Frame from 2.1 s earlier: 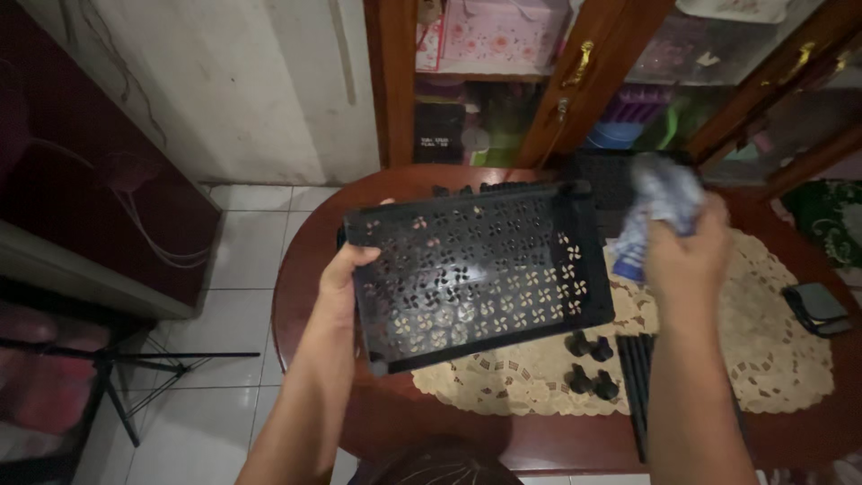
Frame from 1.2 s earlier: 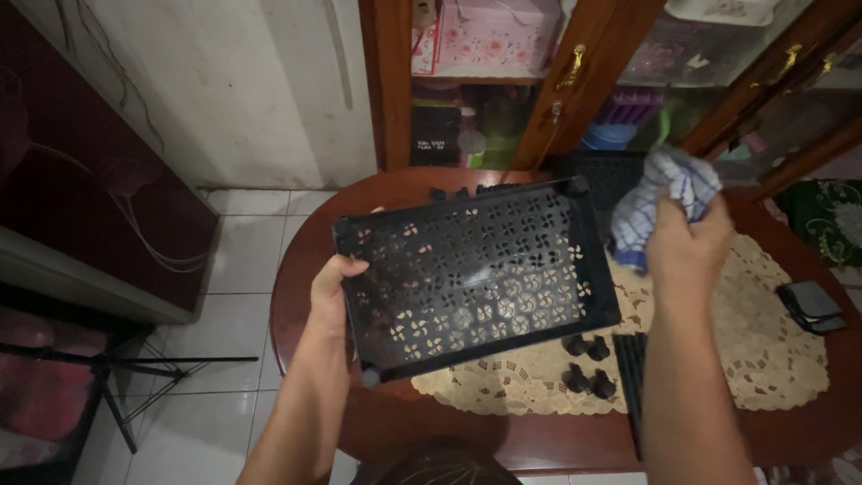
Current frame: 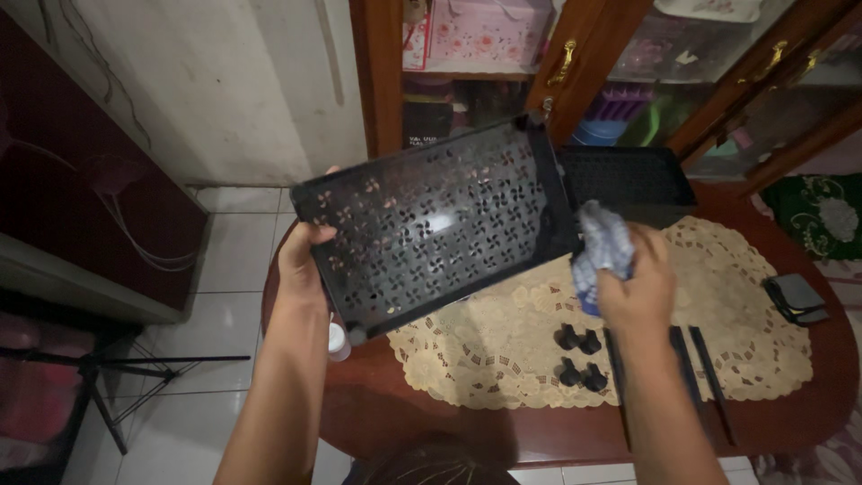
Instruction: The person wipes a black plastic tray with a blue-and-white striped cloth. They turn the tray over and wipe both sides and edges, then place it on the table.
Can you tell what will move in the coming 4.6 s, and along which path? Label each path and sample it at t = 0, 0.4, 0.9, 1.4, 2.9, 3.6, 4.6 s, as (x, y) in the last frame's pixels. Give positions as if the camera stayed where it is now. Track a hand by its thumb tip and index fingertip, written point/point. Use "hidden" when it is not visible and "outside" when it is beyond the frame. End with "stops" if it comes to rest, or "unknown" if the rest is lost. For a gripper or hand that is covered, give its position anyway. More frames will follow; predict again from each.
black perforated plastic tray: (438, 226) (434, 226) (435, 219) (438, 209) (444, 255) (450, 273) (454, 276)
blue-and-white striped cloth: (602, 253) (566, 267) (588, 269) (455, 291) (520, 200) (407, 236) (417, 340)
left hand: (329, 228)/(342, 177) (325, 233)/(341, 182) (328, 227)/(349, 203) (341, 219)/(346, 182) (368, 250)/(371, 201) (356, 231)/(378, 211) (346, 230)/(376, 216)
right hand: (612, 270)/(620, 230) (568, 285)/(580, 246) (604, 255)/(600, 244) (468, 315)/(465, 269) (526, 197)/(540, 172) (411, 256)/(407, 220) (426, 358)/(401, 334)

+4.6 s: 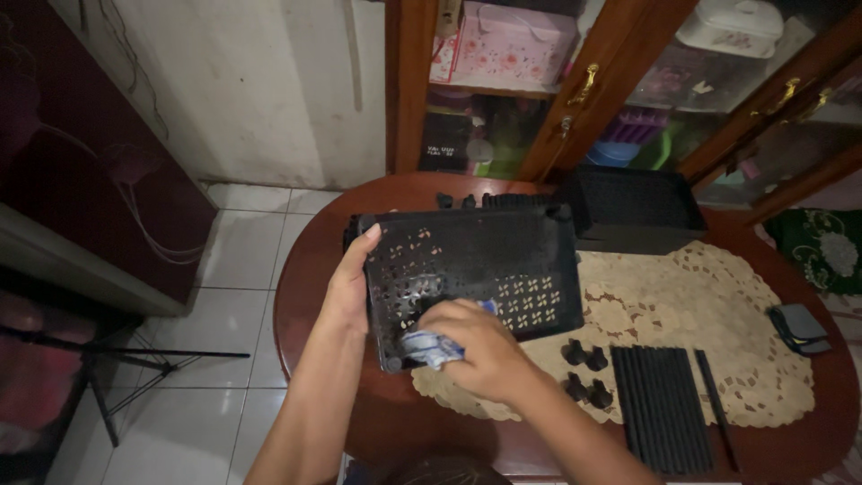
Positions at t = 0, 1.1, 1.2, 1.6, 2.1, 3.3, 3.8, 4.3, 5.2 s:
black perforated plastic tray: (473, 283) (479, 271) (476, 267) (464, 256) (467, 263) (516, 291) (495, 326) (507, 334) (515, 352)
blue-and-white striped cloth: (435, 345) (575, 245) (555, 240) (447, 269) (419, 306) (595, 313) (572, 324) (579, 222) (598, 245)
left hand: (371, 232)/(398, 220) (378, 246)/(397, 203) (380, 247)/(399, 201) (367, 241)/(383, 202) (368, 244)/(384, 208) (394, 258)/(437, 248) (460, 246)/(467, 211) (463, 260)/(469, 219) (465, 278)/(477, 236)
right hand: (443, 362)/(419, 338) (585, 261)/(594, 224) (560, 255)/(568, 222) (458, 293)/(457, 256) (435, 324)/(419, 286) (606, 294)/(592, 292) (573, 296)/(560, 296) (584, 227)/(593, 193) (611, 228)/(618, 213)

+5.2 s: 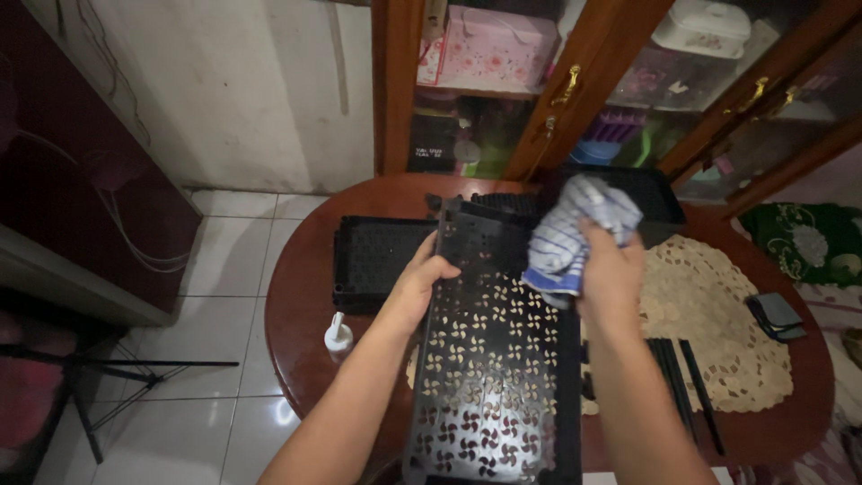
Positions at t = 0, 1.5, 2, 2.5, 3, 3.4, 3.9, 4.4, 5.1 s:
blue-and-white striped cloth: (576, 233) (461, 266) (457, 259) (458, 256) (464, 284) (465, 253) (454, 254) (472, 300) (512, 248)
left hand: (449, 269)/(460, 228) (443, 283)/(441, 217) (446, 277)/(442, 205) (449, 282)/(446, 210) (448, 278)/(446, 209) (450, 279)/(452, 204) (448, 282)/(448, 214) (437, 280)/(436, 215) (438, 274)/(436, 204)
right hand: (588, 216)/(595, 202) (470, 284)/(460, 233) (464, 276)/(453, 224) (468, 274)/(455, 220) (477, 303)/(455, 251) (474, 271)/(462, 218) (461, 275)/(457, 220) (483, 313)/(464, 268) (514, 246)/(528, 235)

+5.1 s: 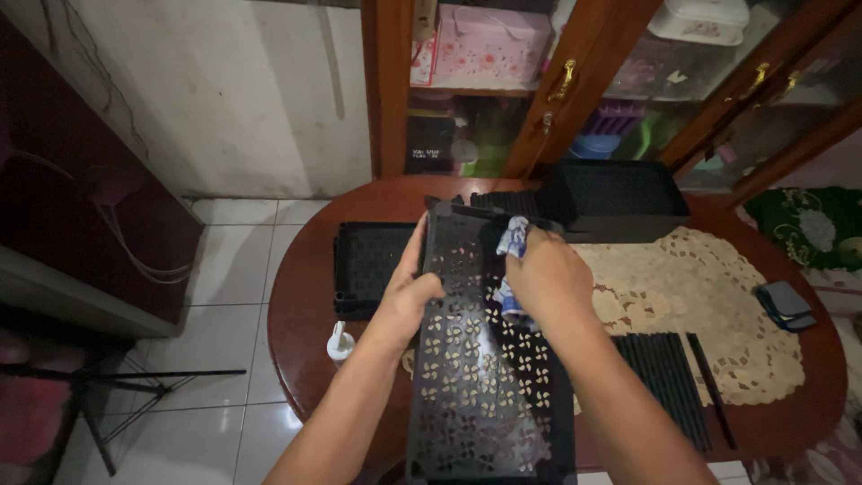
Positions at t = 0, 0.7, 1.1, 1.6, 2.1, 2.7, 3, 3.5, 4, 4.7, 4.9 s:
blue-and-white striped cloth: (512, 256) (434, 266) (440, 322) (487, 330) (510, 259) (440, 256) (442, 263) (454, 333) (521, 261) (455, 247) (443, 250)
left hand: (437, 287)/(432, 216) (428, 296)/(425, 224) (429, 262)/(436, 225) (430, 257)/(426, 217) (439, 281)/(435, 216) (437, 287)/(438, 221) (435, 290)/(437, 224) (444, 269)/(441, 227) (442, 282)/(443, 220) (438, 283)/(439, 219) (435, 281)/(434, 219)
right hand: (514, 254)/(528, 242) (441, 285)/(436, 244) (455, 343)/(446, 310) (497, 339)/(492, 301) (512, 257)/(521, 234) (450, 273)/(453, 233) (453, 283)/(447, 239) (462, 347)/(446, 309) (525, 263)/(535, 238) (459, 253)/(462, 233) (445, 261)/(450, 219)

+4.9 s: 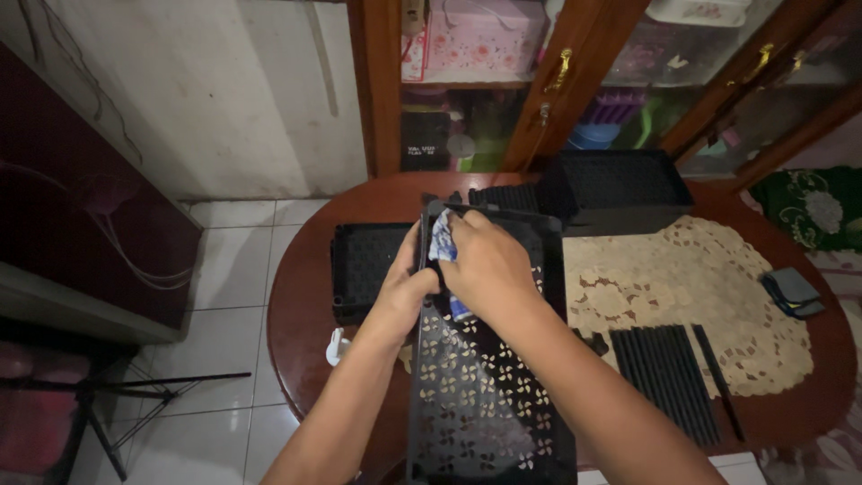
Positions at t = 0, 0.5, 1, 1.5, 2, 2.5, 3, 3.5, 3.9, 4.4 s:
black perforated plastic tray: (492, 338) (492, 339) (495, 339) (502, 344) (495, 346) (488, 346) (491, 346) (487, 347) (491, 355) (460, 318)
blue-and-white striped cloth: (443, 248) (458, 255) (448, 300) (467, 265) (440, 300) (484, 300) (438, 241) (474, 268) (440, 250) (526, 303)
left hand: (436, 280)/(434, 216) (434, 287)/(437, 216) (428, 288)/(435, 220) (433, 258)/(446, 215) (419, 247)/(441, 218) (425, 264)/(428, 217) (430, 279)/(435, 227) (426, 280)/(429, 226) (426, 287)/(429, 227) (385, 262)/(381, 208)
right hand: (446, 259)/(449, 216) (462, 268)/(455, 212) (455, 317)/(439, 275) (473, 273)/(477, 226) (453, 319)/(440, 269) (494, 311)/(480, 265) (445, 247)/(432, 211) (486, 272)/(479, 227) (448, 265)/(442, 215) (529, 297)/(531, 259)

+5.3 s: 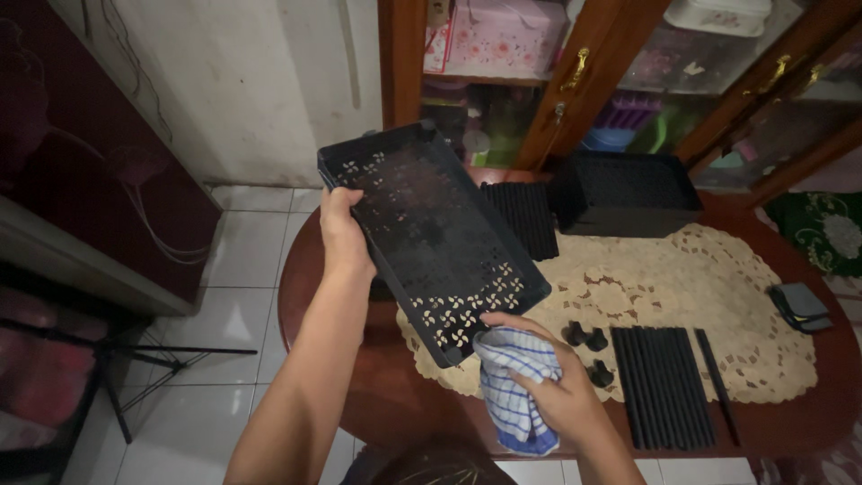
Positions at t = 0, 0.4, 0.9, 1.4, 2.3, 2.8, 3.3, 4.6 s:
black perforated plastic tray: (434, 240) (436, 245) (468, 259) (493, 255) (470, 236) (493, 229) (500, 224) (468, 229)
blue-and-white striped cloth: (517, 385) (518, 372) (607, 328) (640, 295) (623, 270) (627, 237) (517, 227) (579, 262)
left hand: (353, 192)/(356, 166) (356, 196)/(354, 168) (353, 182)/(366, 176) (338, 183)/(377, 207) (340, 199)/(361, 226) (379, 194)/(375, 231) (402, 199)/(396, 230) (350, 207)/(355, 226)
right hand: (508, 370)/(492, 324) (522, 352)/(517, 325) (618, 301)/(599, 284) (634, 259)/(624, 250) (642, 252)/(628, 247) (633, 234)/(657, 225) (506, 243)/(536, 204) (615, 242)/(598, 242)

